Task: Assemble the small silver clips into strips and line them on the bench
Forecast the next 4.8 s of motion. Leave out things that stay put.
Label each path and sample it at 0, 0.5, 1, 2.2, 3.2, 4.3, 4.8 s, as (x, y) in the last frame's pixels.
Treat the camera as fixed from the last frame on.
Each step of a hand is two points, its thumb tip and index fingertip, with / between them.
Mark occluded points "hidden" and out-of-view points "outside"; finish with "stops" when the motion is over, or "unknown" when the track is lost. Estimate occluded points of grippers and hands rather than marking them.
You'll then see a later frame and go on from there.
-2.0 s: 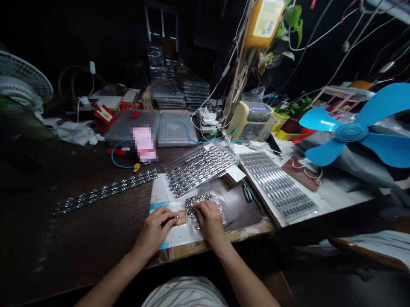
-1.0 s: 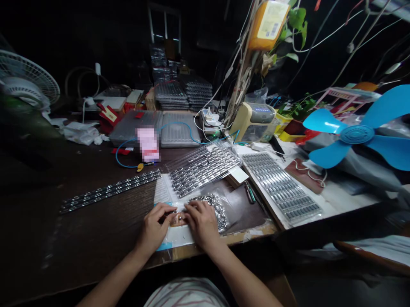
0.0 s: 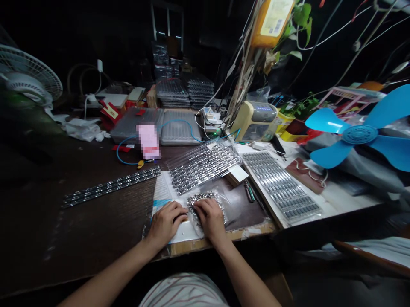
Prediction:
small silver clip: (177, 203) (179, 204) hidden (107, 196) stops
left hand: (186, 215)/(189, 213) (176, 201)/(180, 199) (128, 186)/(130, 185) (172, 209)/(175, 207) (174, 209)/(176, 209) (187, 214)/(189, 213) (180, 207)/(184, 205)
right hand: (196, 205)/(194, 205) (194, 207)/(194, 209) (177, 214)/(177, 215) (196, 205)/(193, 203) (180, 213)/(181, 213) (198, 205)/(196, 205) (200, 204)/(196, 203)

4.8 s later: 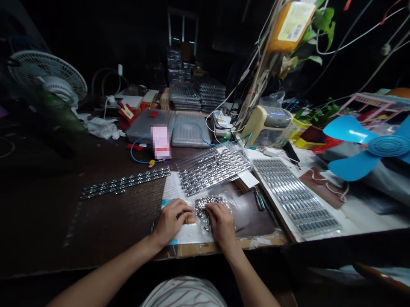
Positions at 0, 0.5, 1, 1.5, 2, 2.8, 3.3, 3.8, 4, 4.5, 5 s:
small silver clip: hidden hidden hidden (175, 182) (185, 213) (183, 209) (182, 204) hidden hidden hidden hidden
left hand: (189, 209)/(192, 208) (132, 187)/(133, 186) (179, 171)/(179, 172) (176, 181)/(179, 178) (185, 215)/(187, 212) (181, 209)/(183, 208) (182, 205)/(185, 204) (194, 217)/(197, 216) (194, 217)/(197, 217) (158, 184)/(159, 184) (161, 174)/(162, 174)
right hand: (209, 208)/(204, 207) (184, 216)/(184, 217) (189, 217)/(187, 212) (206, 213)/(206, 213) (208, 208)/(204, 207) (185, 214)/(185, 214) (205, 215)/(202, 211) (210, 209)/(206, 210) (209, 209)/(206, 210) (199, 213)/(196, 213) (186, 216)/(186, 216)

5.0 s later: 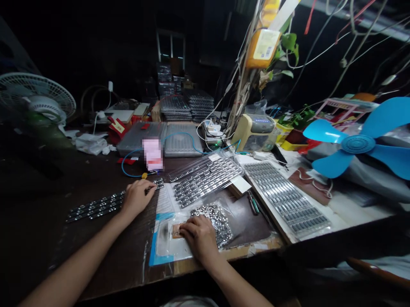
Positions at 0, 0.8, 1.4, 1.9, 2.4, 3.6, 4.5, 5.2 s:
small silver clip: hidden (163, 211) (181, 229) (181, 229) (177, 221) hidden hidden hidden
left hand: (153, 187)/(154, 187) (165, 211)/(164, 207) (180, 229)/(182, 226) (181, 229)/(183, 228) (176, 223)/(178, 221) (189, 229)/(192, 227) (168, 181)/(168, 181) (174, 220)/(177, 217)
right hand: (181, 228)/(180, 228) (192, 226)/(192, 212) (203, 217)/(201, 219) (193, 222)/(193, 224) (184, 226)/(183, 217) (201, 219)/(196, 218) (197, 223)/(193, 213) (202, 219)/(198, 216)

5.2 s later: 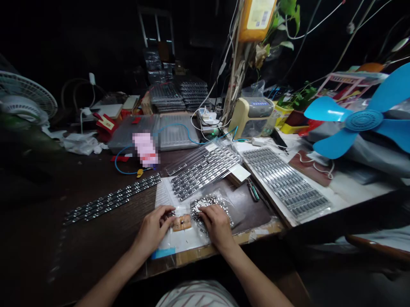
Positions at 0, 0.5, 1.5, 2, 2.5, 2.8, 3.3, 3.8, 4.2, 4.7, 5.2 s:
small silver clip: (172, 212) (181, 221) (186, 217) hidden hidden hidden hidden hidden hidden hidden hidden
small silver clip: hidden hidden hidden hidden hidden hidden hidden hidden hidden (164, 179) (180, 220)
left hand: (173, 215)/(176, 211) (181, 222)/(184, 220) (185, 217)/(187, 216) (189, 221)/(191, 219) (188, 220)/(190, 218) (190, 222)/(192, 221) (140, 192)/(140, 192) (139, 193)/(139, 194) (150, 184)/(150, 184) (163, 181)/(167, 177) (179, 221)/(182, 219)
right hand: (201, 211)/(198, 209) (201, 211)/(197, 210) (199, 215)/(197, 213) (203, 212)/(201, 214) (203, 212)/(201, 214) (202, 211)/(199, 211) (183, 222)/(183, 223) (180, 222)/(178, 222) (200, 217)/(197, 211) (207, 213)/(201, 212) (204, 214)/(200, 215)

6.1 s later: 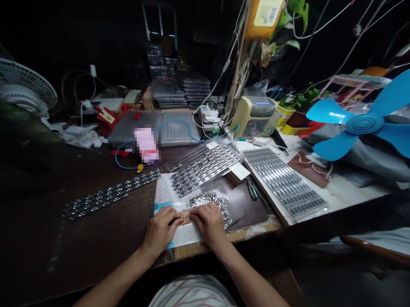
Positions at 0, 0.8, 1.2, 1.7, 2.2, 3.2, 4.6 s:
small silver clip: (181, 217) (172, 208) (174, 206) hidden hidden hidden hidden
left hand: (182, 217)/(182, 218) (172, 208)/(174, 207) (175, 207)/(177, 206) (188, 217)/(191, 215) (184, 211)/(187, 209) (172, 167)/(172, 169) (179, 215)/(181, 215)
right hand: (192, 214)/(192, 215) (179, 218)/(180, 217) (195, 211)/(194, 204) (196, 212)/(197, 210) (201, 208)/(198, 209) (200, 215)/(194, 204) (190, 213)/(189, 213)

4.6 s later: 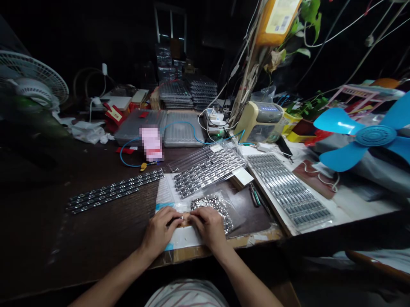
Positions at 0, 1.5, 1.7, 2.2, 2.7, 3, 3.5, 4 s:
clear plastic bag of small silver parts: (214, 211) (207, 208) (204, 204) (207, 210) stops
small silver clip: (181, 218) (177, 214) (176, 214) (177, 211) hidden hidden hidden hidden
left hand: (180, 217)/(182, 217) (176, 215)/(178, 213) (176, 215)/(178, 213) (176, 213)/(178, 212) (190, 220)/(193, 217) (189, 219)/(192, 218) (162, 187)/(163, 186) (148, 180)/(150, 179)
right hand: (191, 215)/(190, 216) (214, 211)/(209, 211) (212, 199)/(208, 199) (204, 210)/(203, 207) (206, 204)/(203, 207) (204, 206)/(201, 206) (192, 214)/(192, 213) (179, 220)/(178, 218)

